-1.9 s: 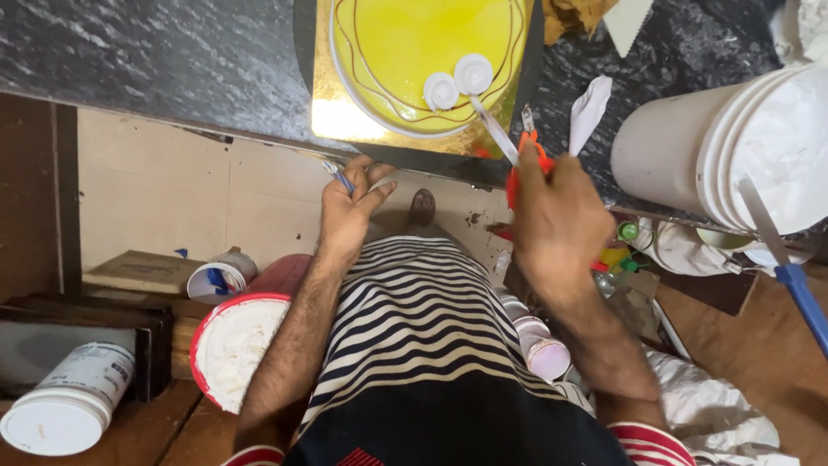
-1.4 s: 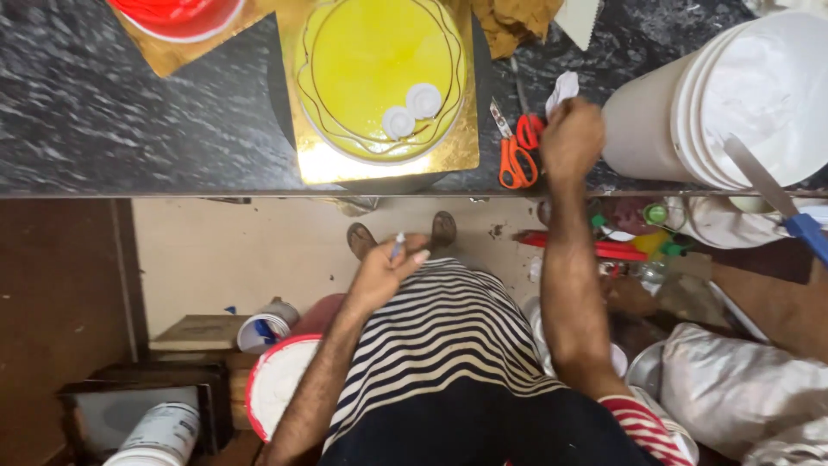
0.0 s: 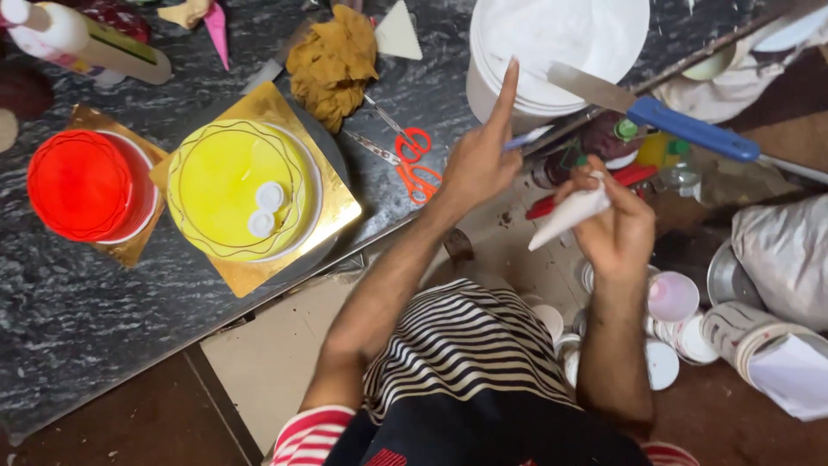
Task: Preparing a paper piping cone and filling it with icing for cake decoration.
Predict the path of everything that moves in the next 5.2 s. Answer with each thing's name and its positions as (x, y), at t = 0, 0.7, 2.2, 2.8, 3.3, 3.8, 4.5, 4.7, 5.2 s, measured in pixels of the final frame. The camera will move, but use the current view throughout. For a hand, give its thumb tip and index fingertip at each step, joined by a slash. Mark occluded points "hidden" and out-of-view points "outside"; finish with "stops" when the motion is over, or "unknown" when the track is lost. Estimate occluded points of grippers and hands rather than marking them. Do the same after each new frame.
red-handled scissors: (401, 132) (401, 132) (401, 132) (401, 132) (401, 132) (401, 132) (434, 131) (462, 132) (419, 354)
white paper piping cone: (572, 212) (495, 270) hidden hidden hidden (478, 155) (418, 194) stops
thin blue stick: (520, 141) (425, 287) (431, 275) (437, 282) (445, 277) (430, 283) hidden hidden hidden
white icing rose: hidden hidden (446, 249) (454, 244) (458, 238) (434, 240) (377, 369) (353, 348) (345, 347)
left hand: (520, 157)/(510, 69) (430, 303)/(420, 272) (440, 301)/(426, 262) (446, 309)/(437, 267) (448, 304)/(447, 263) (425, 294)/(439, 270) (388, 365)/(384, 359) (365, 358)/(354, 350) (352, 367)/(332, 363)
right hand: (605, 180)/(590, 160) (572, 246)/(571, 252) unknown

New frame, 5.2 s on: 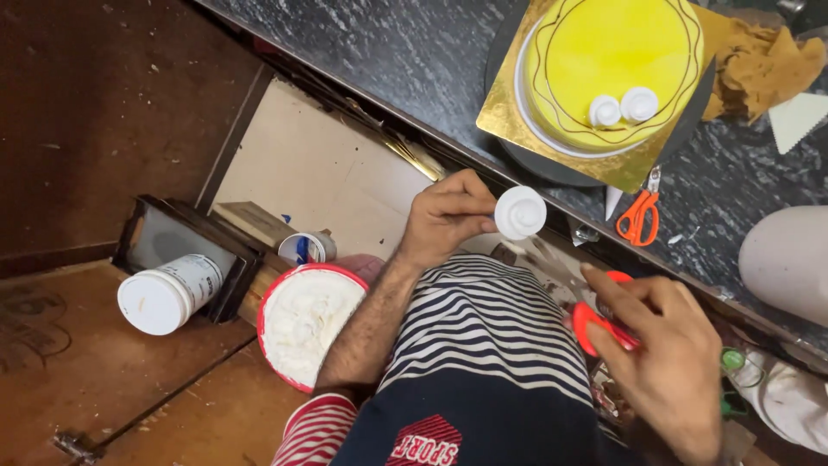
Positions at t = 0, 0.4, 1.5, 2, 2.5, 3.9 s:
red-handled scissors: (585, 295) (557, 285) (535, 234) (531, 226) (499, 198) (428, 53)
thin blue stick: hidden (484, 221) (436, 29) (412, 36) (407, 21) (263, 89)
white icing rose: (520, 212) (508, 221) (513, 159) (519, 141) (478, 101) outside
left hand: (495, 227)/(500, 208) (484, 231)/(486, 214) (456, 42)/(434, 18) (434, 38)/(431, 33) (433, 21)/(427, 4) (277, 78)/(286, 69)
right hand: (586, 326)/(592, 271) (568, 305)/(562, 255) (530, 265)/(549, 219) (519, 247)/(545, 206) (486, 210)/(509, 169) (411, 54)/(414, 21)

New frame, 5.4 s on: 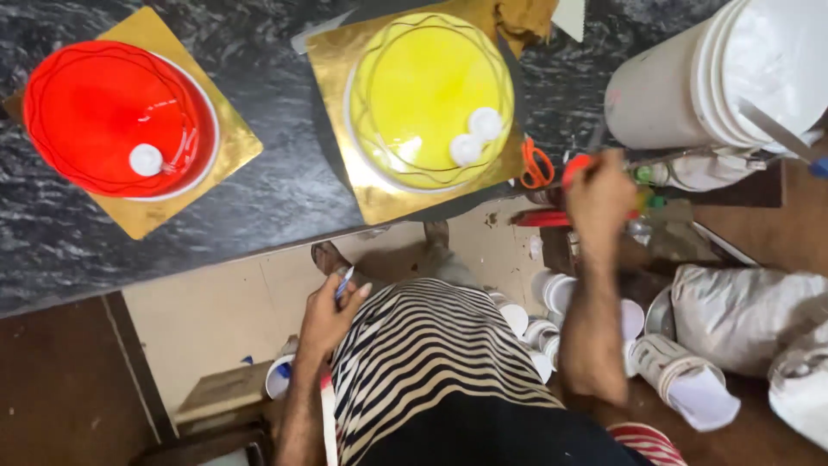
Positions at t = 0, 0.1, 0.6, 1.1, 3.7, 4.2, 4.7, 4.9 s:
red-handled scissors: (587, 158) (563, 140) (575, 139) stops
white paper piping cone: hidden hidden (529, 121) (809, 218) hidden hidden (735, 232) (599, 166)
thin blue stick: (344, 283) (390, 260) (501, 249) (555, 254) (594, 267) (606, 268) (600, 276) (572, 279)
white icing rose: hidden hidden hidden hidden (727, 273) (741, 271) (755, 273) (675, 284)
left hand: (364, 286)/(350, 289) (408, 281)/(391, 273) (500, 262)/(499, 251) (555, 269)/(556, 249) (596, 287)/(603, 250) (603, 290)/(609, 254) (599, 276)/(617, 257) (561, 290)/(575, 279)
right hand: (583, 161)/(599, 159) (564, 150)/(574, 150) (506, 118)/(520, 98) (804, 183)/(751, 159) unknown

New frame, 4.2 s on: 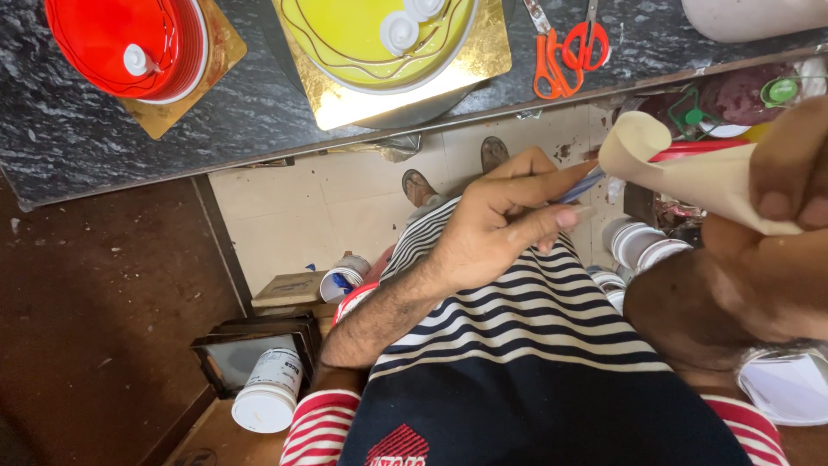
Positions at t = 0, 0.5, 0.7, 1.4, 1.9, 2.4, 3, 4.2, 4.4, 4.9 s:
red-handled scissors: (589, 30) (589, 30) (589, 30) (591, 41) (547, 278) (449, 322) (226, 128) (212, 112) (241, 171) (594, 6)
white paper piping cone: hidden (713, 98) (608, 49) (546, 84) stops
thin blue stick: (580, 188) (567, 198) (548, 205) (465, 218) (412, 227) (402, 251) (260, 227) (257, 223) (276, 239) (475, 147)
white icing rose: (634, 145) (633, 136) (584, 183) (379, 257) (390, 246) (352, 314) (109, 98) (55, 1) stops
left hand: (570, 217)/(590, 170) (562, 197)/(597, 172) (530, 219)/(553, 207) (426, 254)/(422, 236) (428, 235)/(413, 216) (407, 256)/(394, 245) (289, 221)/(280, 226) (280, 231)/(270, 239) (297, 251)/(286, 253) (450, 170)/(457, 148)

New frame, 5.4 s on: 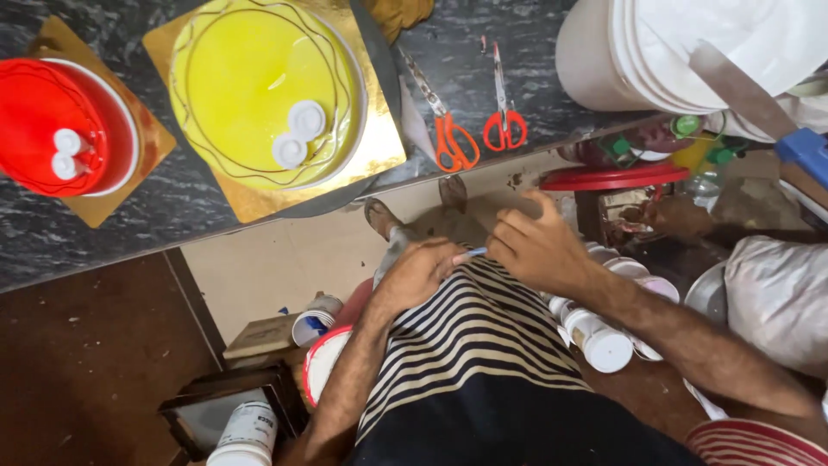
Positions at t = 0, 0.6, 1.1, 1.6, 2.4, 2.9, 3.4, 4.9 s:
white paper piping cone: (414, 123) (414, 123) (471, 88) outside hidden hidden hidden (618, 183)
thin blue stick: (474, 252) (398, 245) (440, 209) hidden hidden hidden hidden hidden
yellow cake on gold board: (261, 91) (261, 91) (261, 91) (297, 87) (257, 107) (289, 125) (297, 95) (269, 85)
dark round turntable: (285, 110) (285, 110) (285, 110) (311, 101) (275, 120) (304, 138) (313, 111) (290, 102)
left hand: (461, 257)/(463, 253) (386, 260)/(393, 259) (429, 229)/(428, 221) (423, 152)/(424, 158) (365, 228)/(343, 202) (267, 233)/(281, 203) (287, 194)/(279, 181) (210, 177)/(237, 173)
right hand: (499, 252)/(498, 245) (575, 145)/(638, 80) (471, 81)/(475, 71) outside unknown

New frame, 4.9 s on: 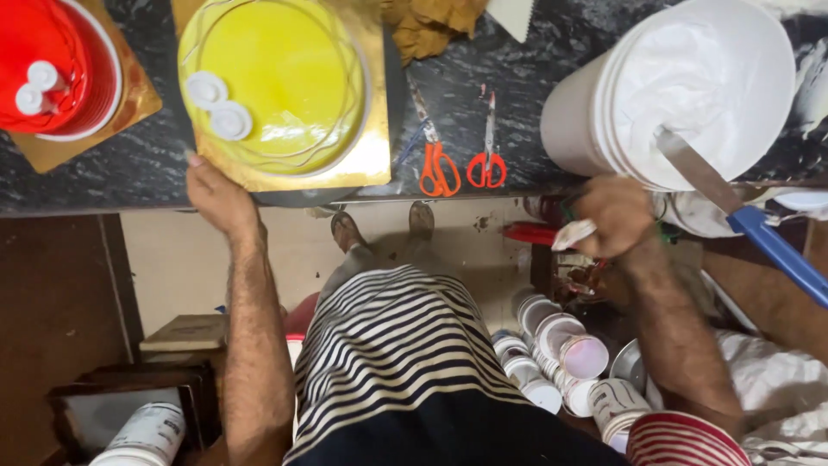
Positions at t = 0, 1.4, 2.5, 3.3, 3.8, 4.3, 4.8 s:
yellow cake on gold board: (274, 83) (288, 57) (300, 61) (297, 64) (319, 68) (395, 64) hidden
dark round turntable: (291, 104) (304, 77) (313, 81) (312, 83) (321, 91) hidden hidden
mustard-brown cloth: (433, 23) (433, 23) (433, 23) (440, 58) (437, 63) (471, 102) hidden
left hand: (195, 157)/(223, 159) (233, 151)/(245, 136) (239, 155)/(255, 146) (246, 167)/(263, 158) (260, 169)/(276, 165) (248, 286)/(264, 273) (270, 303)/(281, 292)
right hand: (575, 214)/(585, 213) (716, 244)/(759, 158) (487, 122)/(490, 73) (451, 3)/(453, 17) (436, 23)/(443, 20) (493, 207)/(492, 203) (350, 260)/(341, 238)

